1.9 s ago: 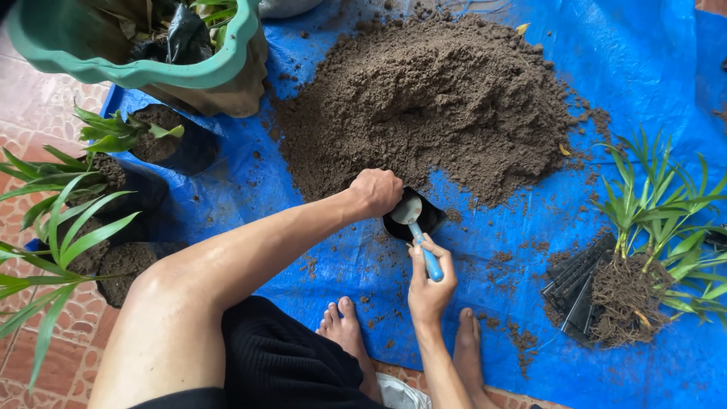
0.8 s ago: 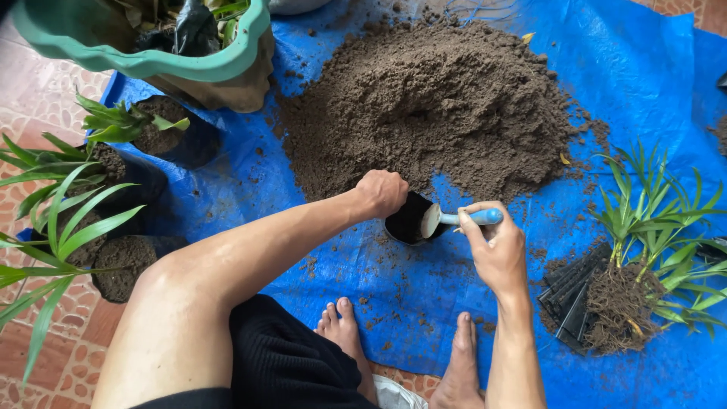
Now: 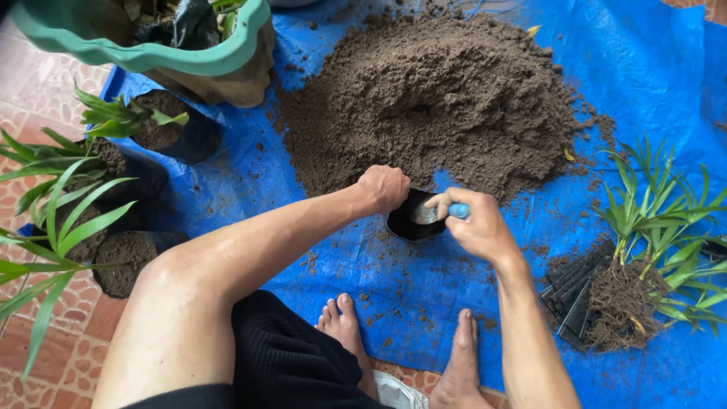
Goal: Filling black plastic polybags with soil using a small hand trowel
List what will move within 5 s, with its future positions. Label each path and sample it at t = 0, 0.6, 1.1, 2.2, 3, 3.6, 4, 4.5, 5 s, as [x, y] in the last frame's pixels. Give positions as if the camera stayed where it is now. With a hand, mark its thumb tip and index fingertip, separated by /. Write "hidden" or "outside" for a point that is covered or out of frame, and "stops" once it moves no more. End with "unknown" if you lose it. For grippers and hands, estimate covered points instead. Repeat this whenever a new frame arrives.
small hand trowel with light blue handle: [441, 211] [448, 225] [441, 216] [452, 218] [444, 230] [446, 242] [432, 241] [428, 237] [412, 244]
right hand: [456, 226]/[441, 223] [475, 239]/[456, 234] [454, 219]/[443, 211] [464, 223]/[465, 211] [455, 235]/[458, 226] [459, 251]/[464, 246] [431, 251]/[433, 248] [425, 247]/[428, 243] [404, 261]/[407, 252]

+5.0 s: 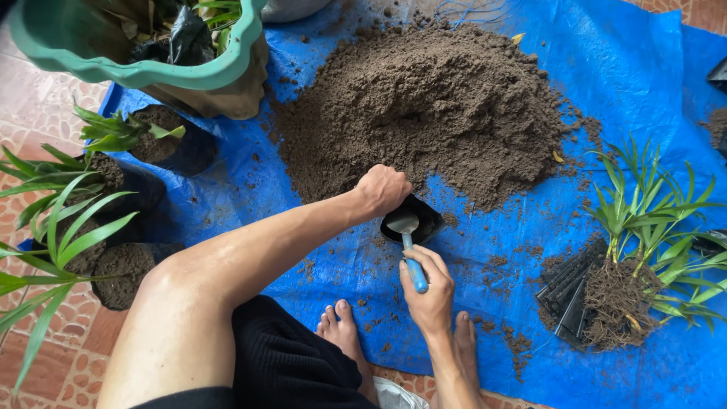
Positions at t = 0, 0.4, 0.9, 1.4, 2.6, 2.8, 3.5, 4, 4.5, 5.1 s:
small hand trowel with light blue handle: [409, 244] [425, 240] [427, 237] [425, 240] [448, 223] [441, 214] [436, 212] [431, 213] [432, 216] [441, 220]
left hand: [399, 189]/[392, 194] [398, 189]/[390, 194] [401, 190]/[393, 195] [399, 192]/[390, 197] [397, 191]/[391, 195] [397, 190]/[392, 194] [398, 191]/[390, 198] [398, 191]/[390, 197] [398, 192]/[389, 198] [378, 211]/[373, 209]
right hand: [402, 261]/[405, 252] [418, 254]/[418, 245] [418, 251]/[416, 243] [415, 255]/[414, 248] [457, 235]/[462, 218] [449, 220]/[447, 211] [458, 213]/[449, 213] [449, 215]/[446, 210] [449, 220]/[451, 213] [447, 230]/[462, 224]

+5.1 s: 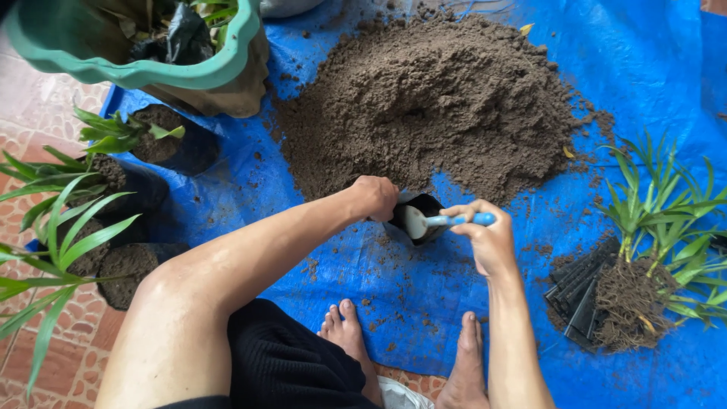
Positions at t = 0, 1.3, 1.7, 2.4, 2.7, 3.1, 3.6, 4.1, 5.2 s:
small hand trowel with light blue handle: [444, 220] [431, 210] [422, 209] [428, 209] [430, 220] [442, 219] [433, 244] [422, 245] [416, 238]
left hand: [381, 211]/[376, 209] [383, 230]/[377, 236] [387, 229]/[380, 237] [387, 227]/[380, 235] [386, 227]/[380, 235] [398, 212]/[385, 220] [399, 189]/[391, 198] [406, 185]/[390, 196] [399, 186]/[387, 193]
right hand: [451, 230]/[465, 224] [438, 205]/[431, 207] [434, 201]/[420, 203] [419, 216]/[420, 202] [427, 226]/[422, 215] [441, 227]/[441, 216] [434, 271]/[423, 264] [420, 269]/[410, 264] [420, 269]/[410, 272]

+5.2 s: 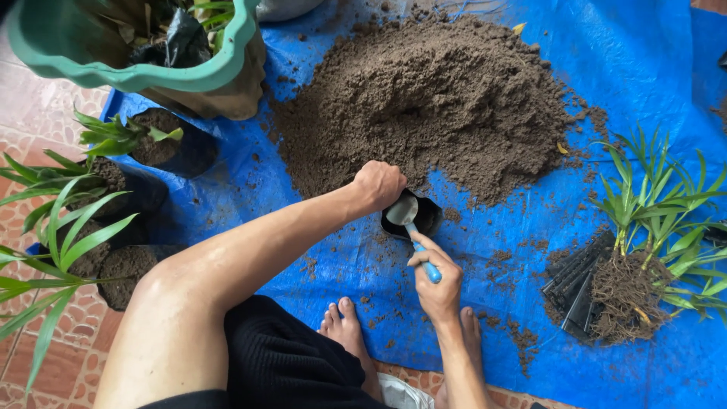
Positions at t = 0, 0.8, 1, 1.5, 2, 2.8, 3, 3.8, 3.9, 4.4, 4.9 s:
small hand trowel with light blue handle: [413, 233] [417, 241] [417, 244] [415, 239] [414, 239] [436, 221] [432, 222] [438, 232] [440, 230] [435, 227] [431, 227]
left hand: [397, 183]/[385, 190] [397, 184]/[387, 192] [394, 181]/[387, 191] [394, 180]/[385, 189] [393, 179]/[385, 186] [379, 227]/[374, 233] [378, 224]/[375, 227] [381, 229]/[372, 237] [384, 229]/[374, 238] [377, 221]/[376, 234] [378, 218]/[370, 230]
right hand: [418, 263]/[408, 266] [419, 269]/[409, 271] [421, 271]/[413, 272] [420, 267]/[412, 272] [425, 266]/[418, 271] [447, 241]/[439, 238] [440, 240]/[432, 237] [449, 255]/[442, 253] [453, 254]/[444, 253] [447, 253]/[440, 252] [442, 246]/[436, 227]

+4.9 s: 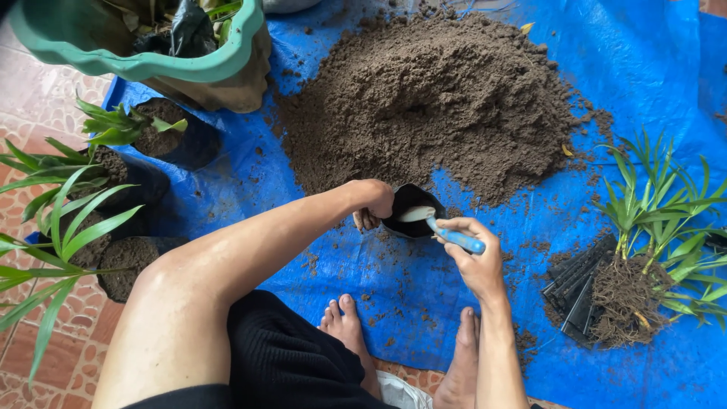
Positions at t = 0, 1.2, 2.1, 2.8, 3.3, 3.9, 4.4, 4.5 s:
small hand trowel with light blue handle: [436, 226] [436, 224] [449, 230] [445, 237] [482, 212] [398, 170] [393, 168] [401, 168]
left hand: [382, 217]/[373, 228] [376, 217]/[375, 229] [377, 213]/[372, 226] [381, 212]/[373, 221] [400, 169]/[364, 184] [344, 160]/[340, 153] [345, 145]/[336, 136] [346, 142]/[337, 135]
right hand: [447, 245]/[442, 227] [443, 230]/[458, 226] [461, 237]/[473, 233] [452, 259]/[457, 243] [492, 232]/[489, 229] [407, 172]/[404, 180] [402, 170]/[400, 176] [414, 174]/[411, 178]

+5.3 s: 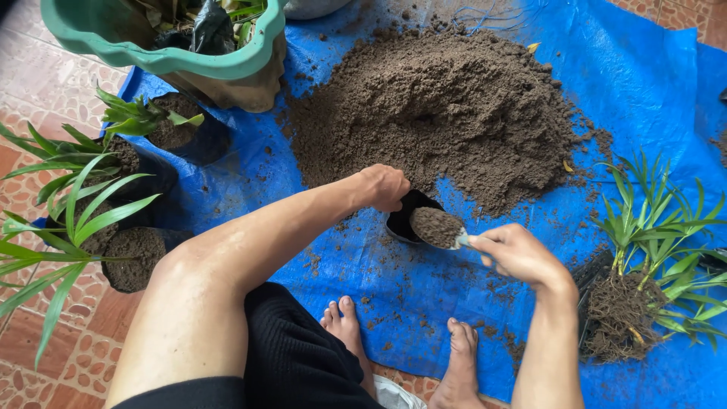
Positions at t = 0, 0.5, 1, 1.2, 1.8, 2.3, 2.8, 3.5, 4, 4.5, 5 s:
small hand trowel with light blue handle: [458, 237] [466, 221] [483, 222] [451, 189] [436, 166] [476, 241] [462, 236] [456, 227] [444, 240] [423, 246] [434, 246]
left hand: [398, 208]/[389, 197] [399, 204]/[386, 199] [398, 206]/[390, 196] [399, 208]/[392, 196] [399, 208]/[389, 201] [393, 201]/[383, 194] [396, 197]/[388, 192] [396, 198]/[389, 192] [401, 197]/[386, 199] [409, 203]/[397, 211] [414, 199]/[401, 208]
right hand: [481, 242]/[478, 261] [476, 243]/[479, 236] [497, 231]/[497, 232] [462, 195]/[462, 199] [447, 174]/[443, 181] [499, 258]/[493, 256] [463, 254]/[469, 246] [461, 236]/[462, 231] [447, 257]/[447, 248] [420, 275]/[421, 262] [435, 269]/[434, 266]

